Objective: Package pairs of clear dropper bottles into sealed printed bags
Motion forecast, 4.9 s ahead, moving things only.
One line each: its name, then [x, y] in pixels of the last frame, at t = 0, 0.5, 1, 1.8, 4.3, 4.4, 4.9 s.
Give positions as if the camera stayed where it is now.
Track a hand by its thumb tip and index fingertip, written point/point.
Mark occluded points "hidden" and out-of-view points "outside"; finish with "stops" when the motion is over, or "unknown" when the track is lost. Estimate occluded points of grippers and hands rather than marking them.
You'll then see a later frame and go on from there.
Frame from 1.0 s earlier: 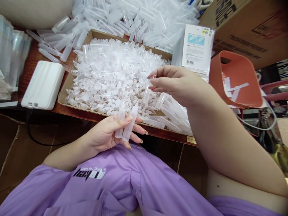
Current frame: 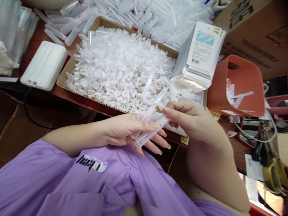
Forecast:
pair of clear dropper bottles: [148, 127] [149, 129] [153, 132] [164, 125] [193, 123] [207, 127] [199, 116]
printed packaging bag: [205, 48] [205, 48] [205, 48] [205, 48] hidden outside [177, 64]
clear pointed cap: [165, 119] [165, 127] [170, 132] [181, 119] hidden hidden hidden
left hand: [163, 124]/[165, 135] [163, 135]/[162, 140] [163, 142]/[159, 146] [180, 132]/[178, 140] unknown
right hand: [160, 109]/[171, 121] [166, 127]/[161, 129] [163, 135]/[159, 135] [184, 130]/[170, 109] [189, 132]/[171, 125] [204, 134]/[183, 126] [194, 120]/[178, 116]

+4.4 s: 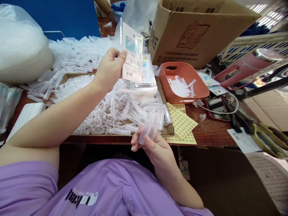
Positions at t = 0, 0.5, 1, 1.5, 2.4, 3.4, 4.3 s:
pair of clear dropper bottles: [149, 128] [139, 122] [132, 126] [135, 128] [119, 152] [117, 141] hidden
printed packaging bag: [132, 53] [111, 94] [114, 98] [101, 105] [107, 106] [110, 111] [113, 116]
white adhesive backing strip: hidden hidden [110, 139] [108, 140] [103, 148] [104, 152] [114, 159]
left hand: [125, 53]/[122, 61] [103, 104]/[108, 100] [108, 114]/[114, 110] [107, 119]/[113, 112] [104, 119]/[112, 111] [106, 119]/[117, 119] [116, 127]/[126, 125]
right hand: [145, 135]/[138, 133] [135, 127]/[130, 126] [126, 135]/[123, 132] [128, 136]/[125, 132] [116, 163]/[116, 163] [133, 160]/[137, 126] [121, 142]/[117, 126]

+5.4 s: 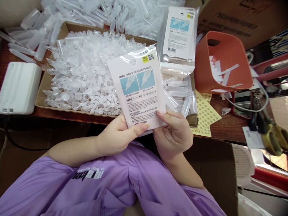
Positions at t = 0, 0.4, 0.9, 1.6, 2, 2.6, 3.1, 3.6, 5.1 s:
printed packaging bag: [139, 91] [134, 98] [141, 104] [143, 104] [142, 103] [146, 100] [147, 105] [146, 113] [138, 114]
white adhesive backing strip: hidden hidden hidden [147, 148] [173, 145] [226, 139] [226, 64] hidden hidden
left hand: [151, 126]/[160, 108] [143, 117]/[150, 106] [144, 114]/[150, 104] [142, 137]/[144, 120] [144, 136]/[148, 116] [137, 132]/[143, 113] [143, 136]/[149, 118] [141, 142]/[146, 122] [129, 144]/[139, 142]
right hand: [148, 119]/[160, 111] [150, 124]/[156, 119] [151, 135]/[157, 118] [154, 155]/[149, 151] [137, 147]/[137, 150] [240, 137]/[237, 145] [285, 30]/[233, 60] [161, 156]/[157, 149] [133, 137]/[135, 139]

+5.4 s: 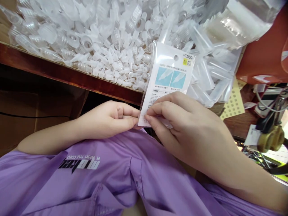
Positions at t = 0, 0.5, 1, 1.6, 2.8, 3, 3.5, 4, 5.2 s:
printed packaging bag: [167, 85] [168, 85] [174, 81] [163, 81] [149, 86] [153, 89] [174, 100] hidden hidden
left hand: [143, 123]/[157, 125] [144, 121]/[154, 127] [144, 122]/[142, 123] [156, 117]/[152, 113] [138, 113]/[138, 118] [135, 112]/[139, 114] [156, 127]/[171, 107] unknown
right hand: [148, 116]/[150, 117] [149, 115]/[152, 121] [148, 111]/[148, 115] [167, 129]/[175, 127] [168, 117]/[168, 118] [177, 116]/[165, 117] [185, 140]/[180, 143] unknown

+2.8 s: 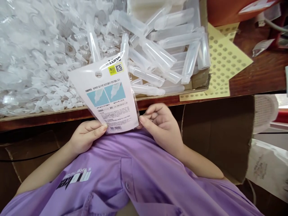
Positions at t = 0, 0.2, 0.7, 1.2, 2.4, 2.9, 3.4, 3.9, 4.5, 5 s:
printed packaging bag: [109, 97] [113, 99] [115, 110] hidden hidden hidden hidden hidden hidden hidden
clear dropper bottle: [124, 48] [124, 48] [124, 48] [124, 48] [124, 48] [120, 65] [125, 58] [133, 46] [85, 73] [29, 94]
clear dropper bottle: [93, 45] [93, 45] [93, 45] [93, 45] [93, 45] [93, 45] [93, 45] [83, 59] [64, 85] outside
left hand: [108, 126]/[115, 129] [106, 126]/[114, 124] [108, 142]/[112, 120] unknown
right hand: [139, 118]/[143, 117] [143, 115]/[138, 117] [138, 146]/[137, 149] unknown

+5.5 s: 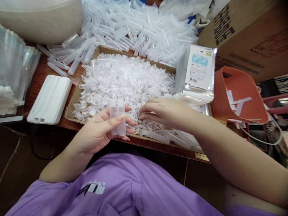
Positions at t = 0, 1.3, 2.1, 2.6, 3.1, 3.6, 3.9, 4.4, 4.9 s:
clear dropper bottle: [121, 118] [144, 150] [144, 154] [139, 154] [140, 158] [143, 158] [143, 155] [147, 151] [142, 146]
clear dropper bottle: [113, 117] [136, 146] [138, 148] [134, 145] [136, 147] [139, 150] [139, 149] [140, 144] [135, 141]
white dropper nozzle: hidden [153, 143] [153, 146] [149, 144] [152, 147] [153, 148] [152, 146] [157, 139] [149, 129]
white dropper nozzle: hidden hidden hidden hidden [145, 140] [146, 143] [144, 143] [146, 134] [138, 126]
left hand: [126, 115]/[129, 110] [148, 154]/[148, 161] [151, 157]/[147, 164] [147, 154]/[145, 163] [149, 156]/[143, 166] [152, 155]/[143, 167] [151, 153]/[144, 164] [156, 152]/[154, 159] [148, 140]/[156, 141]
right hand: [142, 114]/[141, 115] [148, 116]/[144, 116] [133, 117]/[130, 118] [136, 117]/[131, 117] [150, 139]/[143, 141] [153, 136]/[150, 144] [153, 137]/[147, 144] [153, 119]/[142, 117] [138, 102]/[133, 92]

